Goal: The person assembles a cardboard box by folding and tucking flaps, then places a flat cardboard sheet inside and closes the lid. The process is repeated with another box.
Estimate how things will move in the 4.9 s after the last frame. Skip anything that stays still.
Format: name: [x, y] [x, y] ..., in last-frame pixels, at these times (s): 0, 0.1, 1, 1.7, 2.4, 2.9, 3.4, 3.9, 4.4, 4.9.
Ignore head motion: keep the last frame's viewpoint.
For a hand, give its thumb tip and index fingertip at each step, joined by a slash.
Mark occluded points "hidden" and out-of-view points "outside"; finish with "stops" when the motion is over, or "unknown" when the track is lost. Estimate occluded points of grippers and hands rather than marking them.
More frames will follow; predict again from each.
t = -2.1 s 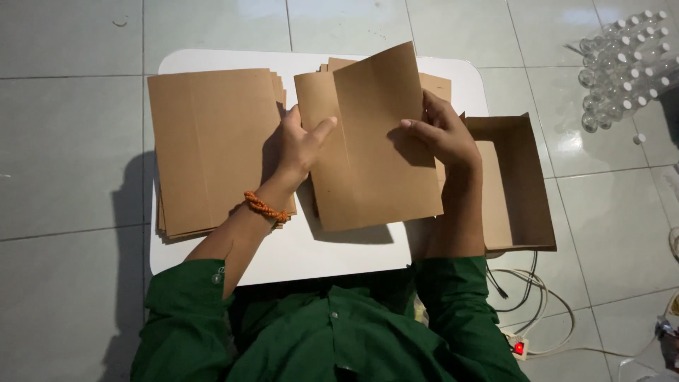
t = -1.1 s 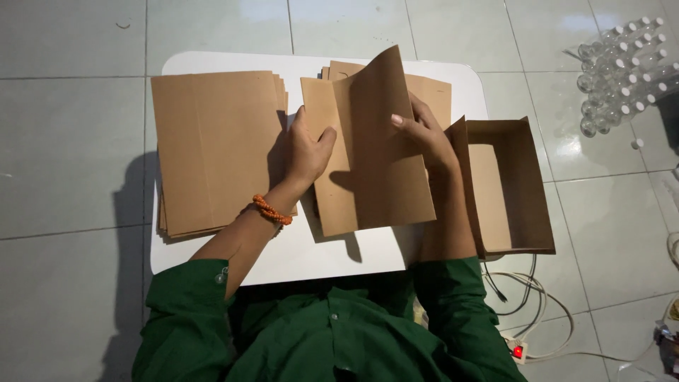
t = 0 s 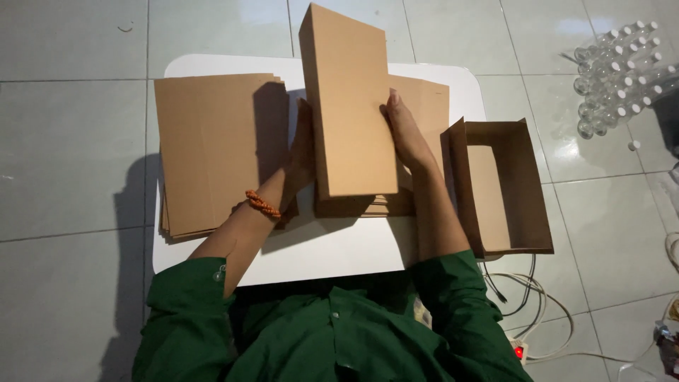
folded brown cardboard sleeve: [350, 106] [359, 107] [356, 109] [361, 118] [373, 124] [362, 114] [367, 119] [355, 117] [358, 135] [352, 124]
left hand: [307, 101]/[334, 100] [287, 102]/[308, 100] [351, 114]/[348, 116] [328, 135]/[323, 132] [364, 145]/[361, 143] [317, 114]/[322, 106] [337, 97]/[330, 104] [324, 101]/[343, 103] [320, 102]/[332, 106] [318, 109]/[318, 110]
right hand: [386, 74]/[382, 73] [380, 83]/[386, 79] [388, 99]/[392, 87] [380, 117]/[403, 97] [390, 111]/[407, 103] [419, 89]/[411, 83] [421, 91]/[416, 84] [407, 98]/[404, 92] [388, 111]/[380, 111] [406, 96]/[405, 81]

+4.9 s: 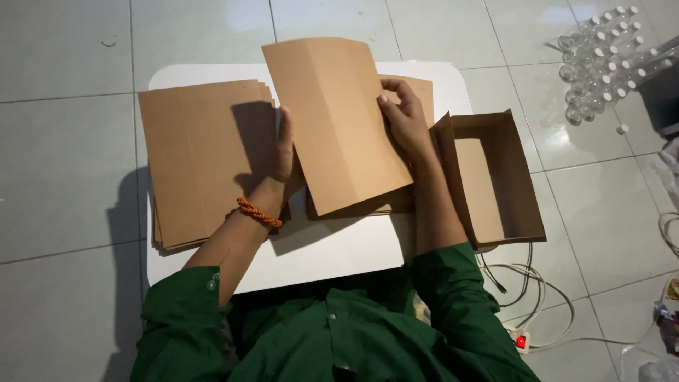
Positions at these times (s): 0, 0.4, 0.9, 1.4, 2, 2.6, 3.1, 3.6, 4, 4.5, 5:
folded brown cardboard sleeve: [335, 125] [339, 122] [337, 116] [338, 112] [348, 106] [329, 106] [335, 102] [187, 118] [174, 143] [196, 150] [196, 150]
open brown cardboard box tray: [488, 178] [488, 178] [488, 178] [488, 178] [488, 178] [488, 178] [493, 180] [433, 179] [416, 179] [414, 179] [394, 175]
left hand: [299, 112]/[300, 114] [290, 118]/[323, 122] [311, 124]/[328, 124] [276, 118]/[290, 97] [326, 121]/[330, 105] [302, 107]/[315, 107] [303, 103]/[321, 95] [183, 142]/[181, 129] [190, 180]/[124, 170] [250, 191]/[168, 150] [337, 219]/[333, 113]
right hand: [386, 94]/[385, 79] [369, 115]/[387, 74] [360, 119]/[382, 66] [359, 129]/[367, 64] [387, 104]/[432, 51] [560, 215]/[578, 202] [532, 223]/[526, 213] [503, 190]/[488, 185] [477, 185]/[476, 173] [486, 195]/[470, 176] [453, 168]/[443, 171]

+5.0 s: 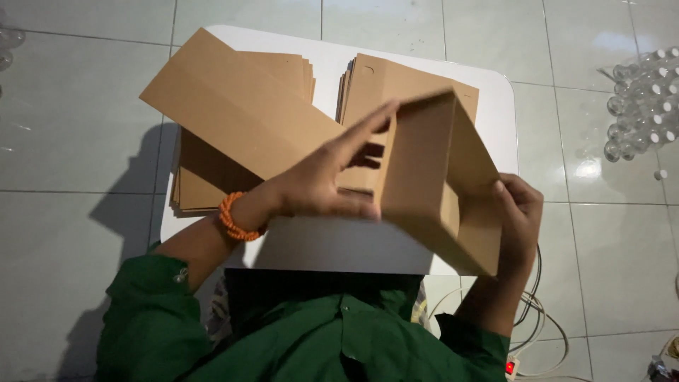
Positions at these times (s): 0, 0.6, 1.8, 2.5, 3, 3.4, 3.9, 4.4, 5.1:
open brown cardboard box tray: [440, 180] [433, 121] [437, 142] [429, 210] [422, 205] [423, 152] [380, 140] [371, 106] [372, 114]
left hand: [382, 217]/[395, 104] [355, 165]/[370, 153] [373, 194]/[359, 167] [372, 201]/[375, 162] [360, 176]/[369, 166] [360, 179]/[335, 108] [295, 115]/[328, 68] [263, 113]/[277, 36] [284, 147]/[286, 147]
right hand: [495, 184]/[483, 185] [513, 114]/[511, 100] [532, 140]/[489, 125] [507, 169]/[453, 144] [510, 140]/[449, 141] [493, 154]/[462, 146] [474, 148]/[474, 158] [442, 159]/[457, 167] [435, 167]/[437, 152]

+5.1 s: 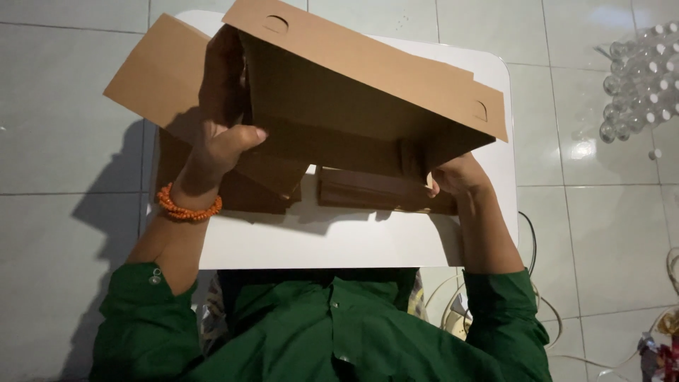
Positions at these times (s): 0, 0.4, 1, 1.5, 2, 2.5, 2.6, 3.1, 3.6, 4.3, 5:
folded brown cardboard sleeve: [168, 85] [168, 85] [168, 85] [168, 85] [210, 111] [205, 128] [207, 121] [214, 109] [236, 104] [230, 107] [239, 85]
open brown cardboard box tray: [355, 98] [344, 72] [347, 74] [388, 109] [431, 152] [425, 156] [424, 156] [421, 155] [425, 153] [422, 171] [443, 153]
left hand: [264, 136]/[265, 136] [252, 95]/[221, 1] [264, 92]/[243, 29] [303, 165]/[259, 29] [259, 199]/[294, 96] [273, 200]/[289, 86] [280, 196]/[293, 89] [196, 84]/[170, 10] [139, 88]/[133, 82] [128, 82]/[166, 20] [134, 62]/[160, 31]
right hand: [425, 152]/[426, 136] [442, 144]/[443, 107] [447, 131]/[445, 127] [473, 130]/[468, 89] [497, 132]/[485, 117] [490, 130]/[476, 122] [491, 128]/[476, 123] [488, 128]/[473, 124] [487, 128]/[472, 124] [483, 131]/[467, 125] [522, 125]/[502, 114]

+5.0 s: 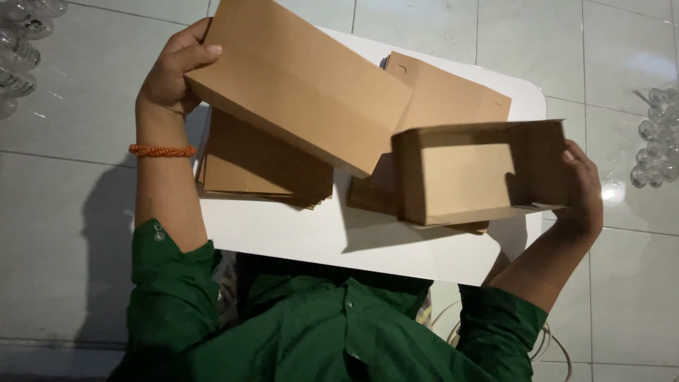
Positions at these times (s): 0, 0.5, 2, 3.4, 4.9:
folded brown cardboard sleeve: [300, 83] [306, 88] [317, 83] [316, 81] [311, 84]
open brown cardboard box tray: [480, 172] [483, 149] [498, 128] [501, 126] [494, 130]
left hand: [216, 50]/[240, 26] [220, 57]/[241, 20] [222, 76]/[234, 23] [216, 80]/[230, 16] [216, 49]/[231, 19]
right hand: [565, 153]/[544, 141] [563, 149]/[544, 136] [584, 139]/[561, 129] [572, 139]/[568, 145] [557, 149]/[585, 110]

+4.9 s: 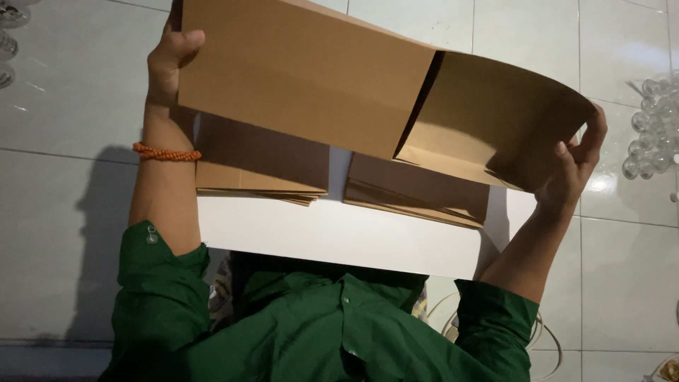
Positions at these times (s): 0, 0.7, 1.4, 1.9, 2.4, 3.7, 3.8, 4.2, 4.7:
folded brown cardboard sleeve: [303, 74] [300, 72] [282, 92] [285, 92] [292, 96] stops
open brown cardboard box tray: [490, 122] [484, 130] [441, 165] [441, 168] [440, 177] [444, 175] [444, 175] [441, 165] [440, 166]
left hand: [202, 37]/[217, 5] [202, 30]/outside [207, 41]/[229, 9] [212, 43]/[233, 18] [219, 44]/[242, 20] [222, 46]/[247, 22] [223, 48]/[246, 24] [209, 20]/[249, 34] [209, 42]/[238, 4]
right hand: [554, 141]/[583, 102] [547, 161]/[575, 130] [494, 164]/[488, 149] [482, 157]/[471, 146] [431, 126]/[434, 134] [466, 233]/[537, 195] [467, 229]/[534, 195] [480, 215]/[527, 193] [478, 231]/[510, 190]

